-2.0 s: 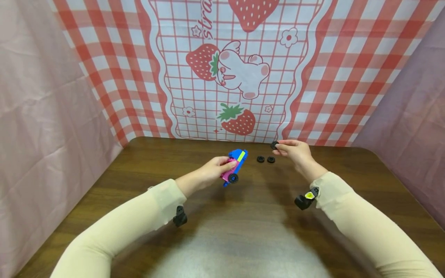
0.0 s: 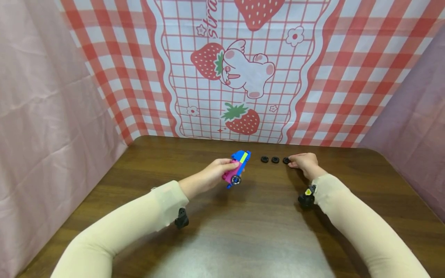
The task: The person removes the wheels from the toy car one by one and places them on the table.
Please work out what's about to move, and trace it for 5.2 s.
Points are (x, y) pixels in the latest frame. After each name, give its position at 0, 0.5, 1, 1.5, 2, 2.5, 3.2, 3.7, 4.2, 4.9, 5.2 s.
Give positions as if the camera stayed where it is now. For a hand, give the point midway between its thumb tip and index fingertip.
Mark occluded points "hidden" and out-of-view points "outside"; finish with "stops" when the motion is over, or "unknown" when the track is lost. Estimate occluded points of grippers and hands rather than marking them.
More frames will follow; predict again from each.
pink and blue toy block car: (237, 168) (242, 167) (242, 165) (243, 163) (242, 162) (241, 160) (243, 159) (243, 162) stops
black toy wheel: (236, 180) (243, 178) (242, 177) (241, 176) (240, 174) (240, 172) (242, 173) stops
right hand: (293, 158) (295, 158) (295, 154) (288, 155) (278, 156) (266, 161) (249, 173) (249, 177) (246, 181) stops

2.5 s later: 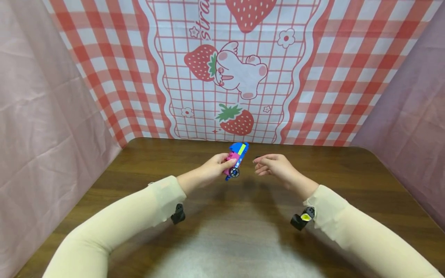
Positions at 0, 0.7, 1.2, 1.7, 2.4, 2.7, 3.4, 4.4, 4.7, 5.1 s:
pink and blue toy block car: (236, 160) (237, 160) (237, 162) (239, 164) (238, 165) (239, 163) (240, 165) (237, 165) (235, 168) (233, 172)
black toy wheel: (234, 172) (237, 173) (238, 176) (239, 178) (238, 178) (238, 176) (239, 178) (252, 168) (260, 165) (272, 164)
left hand: (241, 161) (243, 162) (242, 164) (243, 165) (242, 169) (244, 169) (244, 172) (242, 166) (240, 169) (238, 173)
right hand: (260, 161) (243, 173) (243, 177) (241, 181) (240, 182) (243, 181) (243, 180) (258, 166) (265, 164) (277, 162)

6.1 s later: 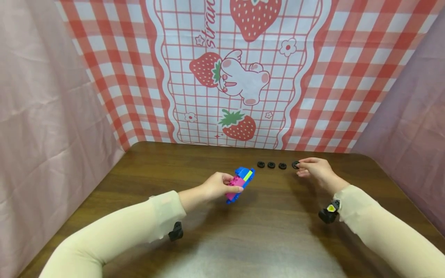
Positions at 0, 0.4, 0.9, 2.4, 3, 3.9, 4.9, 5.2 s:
pink and blue toy block car: (238, 184) (238, 184) (239, 186) (242, 179) (241, 171) (242, 170) (236, 169) (234, 171)
left hand: (244, 185) (243, 185) (244, 186) (246, 182) (245, 174) (246, 172) (231, 167) (228, 169)
right hand: (301, 163) (302, 164) (300, 165) (304, 153) (280, 149) (254, 162) (253, 164) (250, 166)

